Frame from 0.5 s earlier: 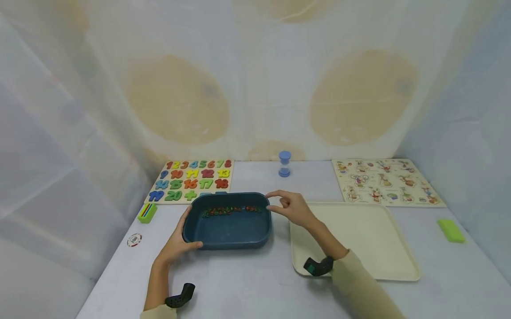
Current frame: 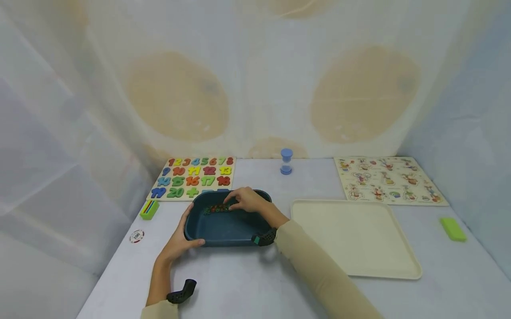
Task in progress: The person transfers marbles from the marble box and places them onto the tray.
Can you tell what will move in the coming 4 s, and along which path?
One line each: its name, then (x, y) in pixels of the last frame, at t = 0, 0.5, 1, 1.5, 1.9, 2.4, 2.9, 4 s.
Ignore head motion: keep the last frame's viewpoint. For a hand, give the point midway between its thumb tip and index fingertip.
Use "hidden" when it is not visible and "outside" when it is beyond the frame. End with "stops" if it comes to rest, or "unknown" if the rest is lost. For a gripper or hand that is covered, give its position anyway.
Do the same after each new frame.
red glass marble: hidden hidden (245, 194) (325, 215) (318, 225) (302, 246) stops
right hand: (228, 206) (230, 209) (246, 199) (326, 217) (297, 202) (228, 205) (226, 209) (344, 216)

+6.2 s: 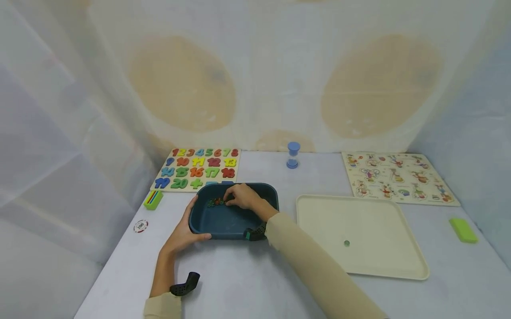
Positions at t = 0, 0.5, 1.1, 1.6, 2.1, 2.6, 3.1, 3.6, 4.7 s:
amber glass marble: hidden (264, 188) (342, 213) (334, 230) (322, 257) stops
amber glass marble: hidden hidden hidden hidden hidden hidden (247, 187) (335, 209) (311, 242)
right hand: (226, 202) (268, 191) (342, 214) (308, 194) (239, 190) (238, 200) (249, 189) (333, 207) (247, 192)

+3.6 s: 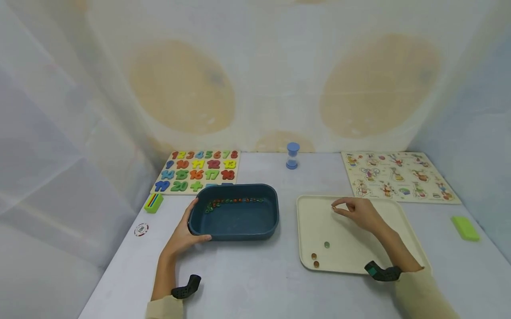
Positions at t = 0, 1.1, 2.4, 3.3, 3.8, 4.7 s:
amber glass marble: (334, 209) (322, 264) stops
red glass marble: hidden hidden (315, 199) (328, 241) (336, 266) (336, 266)
right hand: (333, 207) (247, 193) (315, 199) (288, 189) (234, 197) (247, 194)

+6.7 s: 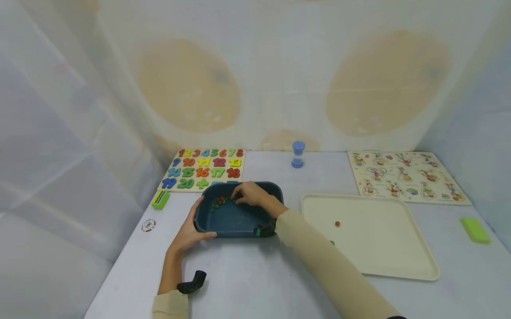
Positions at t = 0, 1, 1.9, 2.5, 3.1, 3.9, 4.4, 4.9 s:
green glass marble: hidden (331, 204) (326, 234) (321, 261) stops
orange glass marble: hidden hidden hidden hidden (250, 188) (350, 218) (346, 228) (346, 228)
right hand: (235, 201) (332, 204) (268, 186) (235, 198) (252, 190) (350, 217) (270, 190) (236, 196)

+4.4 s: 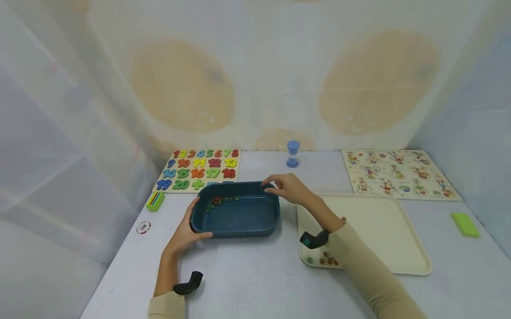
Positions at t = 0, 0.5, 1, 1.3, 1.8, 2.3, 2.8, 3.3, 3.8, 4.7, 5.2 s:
amber glass marble: hidden hidden (229, 195) (269, 187) (344, 212) (330, 234) (313, 259) stops
green glass marble: hidden hidden hidden hidden hidden hidden hidden hidden (223, 193) (341, 209) (330, 245)
right hand: (265, 189) (232, 196) (231, 195) (270, 188) (344, 211) (303, 194) (238, 189) (220, 199) (225, 195) (341, 210) (265, 187)

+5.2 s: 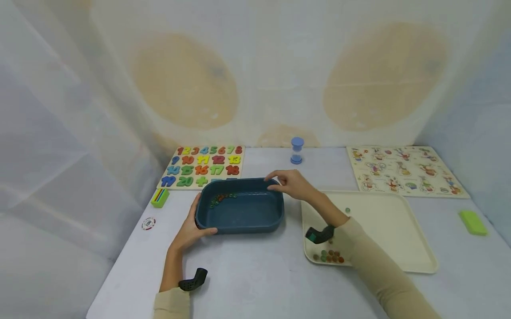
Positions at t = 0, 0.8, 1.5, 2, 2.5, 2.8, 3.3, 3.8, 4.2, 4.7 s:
amber glass marble: hidden hidden (272, 182) (349, 209) (350, 221) stops
red glass marble: hidden hidden hidden hidden hidden hidden hidden hidden (232, 195) (332, 203)
right hand: (268, 185) (227, 196) (277, 184) (349, 212) (313, 189) (255, 181) (224, 196) (221, 201) (235, 196) (333, 203)

